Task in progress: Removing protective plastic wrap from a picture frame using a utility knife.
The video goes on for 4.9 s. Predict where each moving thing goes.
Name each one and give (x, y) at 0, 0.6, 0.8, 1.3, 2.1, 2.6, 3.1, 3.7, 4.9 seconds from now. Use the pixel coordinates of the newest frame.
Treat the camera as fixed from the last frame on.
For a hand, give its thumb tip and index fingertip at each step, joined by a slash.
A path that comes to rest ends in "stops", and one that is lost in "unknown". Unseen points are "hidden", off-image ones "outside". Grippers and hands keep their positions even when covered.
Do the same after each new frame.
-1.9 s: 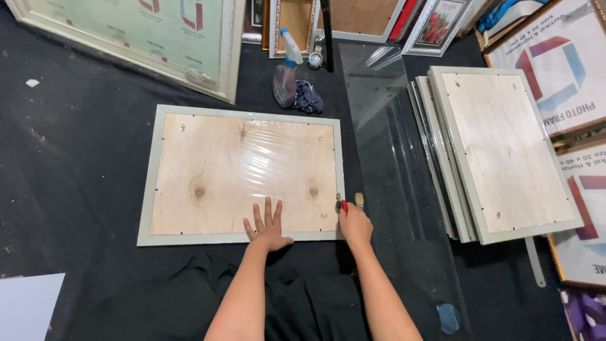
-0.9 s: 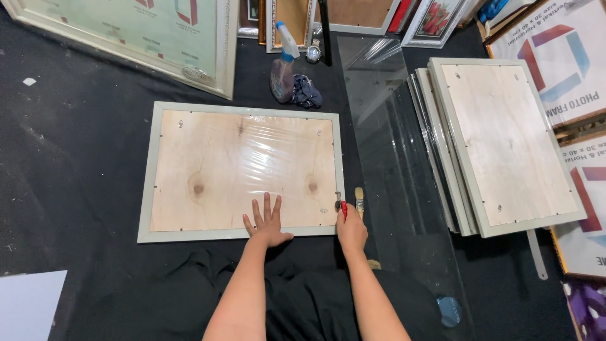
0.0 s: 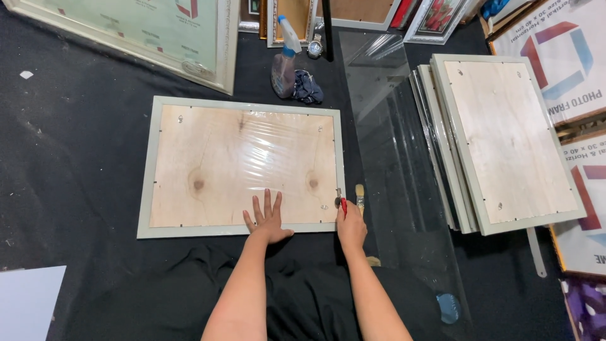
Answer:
red utility knife: (344, 206) (345, 206) (344, 205) (345, 207) (344, 208) (345, 213) (346, 218) (345, 219) (351, 215)
right hand: (342, 210)/(344, 205) (341, 209)/(345, 204) (341, 210)/(345, 205) (341, 210)/(345, 205) (344, 213)/(346, 208) (342, 218)/(345, 213) (344, 222)/(347, 218) (343, 224)/(346, 219) (349, 219)/(352, 217)

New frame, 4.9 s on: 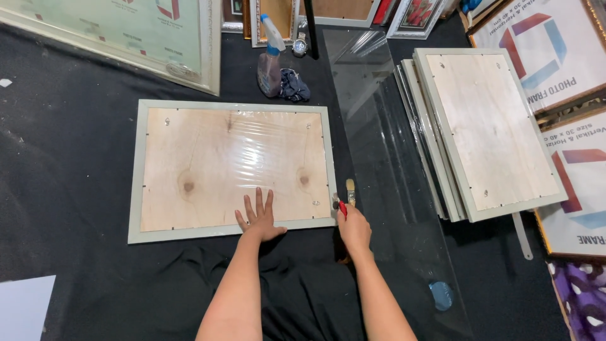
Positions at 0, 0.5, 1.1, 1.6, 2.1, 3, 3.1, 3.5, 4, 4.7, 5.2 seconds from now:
red utility knife: (343, 208) (335, 200) (339, 219) (342, 220) (347, 216) (343, 212) (343, 213) (343, 213) (347, 214) (345, 214) (357, 213)
right hand: (340, 212)/(344, 210) (332, 205)/(335, 202) (340, 222)/(341, 225) (345, 225)/(347, 228) (341, 219)/(337, 213) (338, 216)/(333, 211) (337, 216)/(333, 211) (338, 216)/(332, 211) (341, 217)/(336, 212) (338, 217)/(334, 211) (348, 216)/(346, 212)

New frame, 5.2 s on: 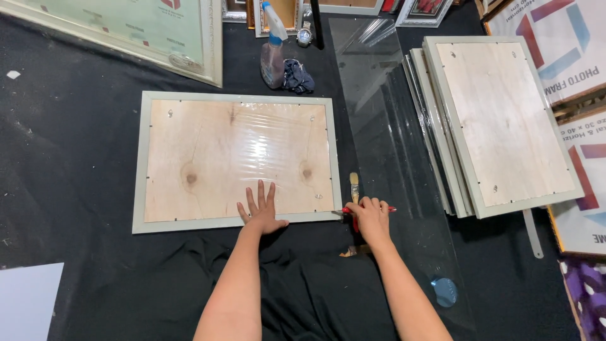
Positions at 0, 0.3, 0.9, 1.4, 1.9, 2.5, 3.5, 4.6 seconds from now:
red utility knife: (360, 209) (361, 210) (363, 201) (356, 195) (346, 181) (338, 184) (301, 191) (161, 213)
left hand: (286, 221)/(272, 184) (286, 221)/(271, 185) (325, 199)/(293, 182) (330, 178)/(305, 158) (321, 166)/(301, 154) (324, 146)/(319, 129) (168, 201)/(164, 187) (127, 226)/(135, 204)
right hand: (351, 212)/(348, 208) (354, 211)/(349, 208) (360, 204)/(360, 197) (353, 198)/(353, 193) (344, 184)/(345, 181) (338, 182)/(337, 182) (298, 197)/(300, 187) (166, 215)/(160, 207)

